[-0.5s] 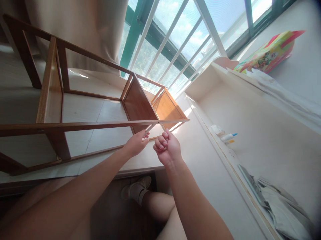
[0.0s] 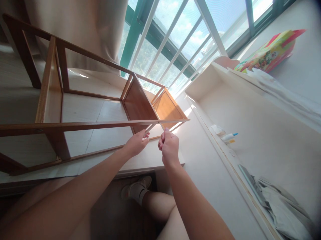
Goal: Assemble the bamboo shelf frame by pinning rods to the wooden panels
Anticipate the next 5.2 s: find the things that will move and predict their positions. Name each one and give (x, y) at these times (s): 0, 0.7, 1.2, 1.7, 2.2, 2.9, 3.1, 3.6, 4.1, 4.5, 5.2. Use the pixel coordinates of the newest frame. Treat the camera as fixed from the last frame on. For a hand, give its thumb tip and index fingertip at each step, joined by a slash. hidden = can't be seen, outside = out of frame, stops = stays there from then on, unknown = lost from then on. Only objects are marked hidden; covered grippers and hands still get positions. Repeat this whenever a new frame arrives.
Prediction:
bamboo shelf frame: (138, 110) (138, 109) (138, 109) (141, 109) (146, 108) (149, 109) (149, 108) (154, 108) (154, 108) (151, 117) (151, 117)
left hand: (148, 139)/(149, 135) (148, 139)/(150, 135) (148, 138)/(150, 135) (148, 138)/(149, 137) (148, 137)/(148, 138) (148, 139)/(148, 138) (147, 140)/(147, 138) (143, 134)/(139, 141) (174, 124)/(171, 128) (165, 118)/(154, 117) (168, 123)/(155, 123)
right hand: (167, 128)/(164, 140) (165, 129)/(162, 141) (163, 130)/(164, 139) (164, 130)/(161, 141) (160, 133)/(158, 144) (167, 129)/(161, 144) (170, 128)/(162, 142) (170, 127)/(163, 141) stops

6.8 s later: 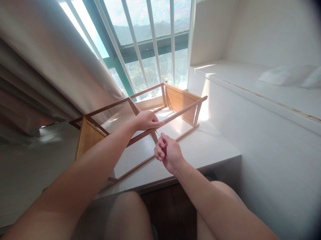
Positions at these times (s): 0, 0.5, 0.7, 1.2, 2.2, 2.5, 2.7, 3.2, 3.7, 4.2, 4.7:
right hand: (161, 133)/(164, 147) (158, 134)/(161, 150) (156, 137)/(159, 150) (158, 137)/(160, 149) (158, 136)/(161, 145) (159, 135)/(161, 143) (159, 135)/(160, 143) (160, 132)/(159, 147) (159, 132)/(162, 144) (160, 133)/(165, 145) (157, 134)/(161, 150)

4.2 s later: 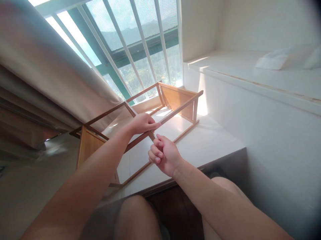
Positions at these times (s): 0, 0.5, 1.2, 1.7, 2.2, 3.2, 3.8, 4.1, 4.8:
right hand: (156, 135)/(163, 147) (153, 137)/(158, 153) (154, 137)/(161, 150) (155, 136)/(157, 149) (153, 138)/(158, 145) (154, 133)/(158, 146) (157, 135)/(164, 146) (157, 136)/(164, 148) (155, 135)/(158, 150)

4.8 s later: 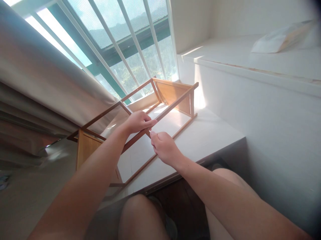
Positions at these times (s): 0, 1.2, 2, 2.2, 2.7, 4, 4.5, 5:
right hand: (151, 132)/(156, 147) (151, 133)/(154, 147) (151, 132)/(155, 144) (149, 134)/(154, 143) (152, 131)/(156, 142) (152, 131)/(153, 144) (152, 132)/(152, 141) (149, 137)/(150, 144)

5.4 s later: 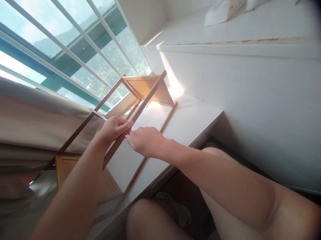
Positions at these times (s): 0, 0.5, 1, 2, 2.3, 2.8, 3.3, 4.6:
right hand: (128, 137)/(133, 144) (128, 138)/(133, 143) (128, 134)/(139, 146) (129, 136)/(138, 146) (129, 136)/(138, 147) (130, 138)/(143, 147) (129, 138)/(141, 147) (128, 136)/(137, 149)

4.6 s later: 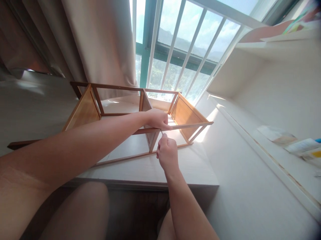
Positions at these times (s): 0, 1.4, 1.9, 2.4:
bamboo shelf frame: (147, 120) (154, 121) (153, 121) (133, 121)
small metal hex key: (162, 133) (176, 148) (180, 149) (190, 159)
left hand: (171, 130)/(158, 128) (174, 131)/(161, 131) (156, 134)/(160, 125) (123, 135)/(131, 127)
right hand: (164, 133)/(160, 148) (178, 148)/(177, 161) (181, 153)/(179, 163) (192, 160)/(191, 174)

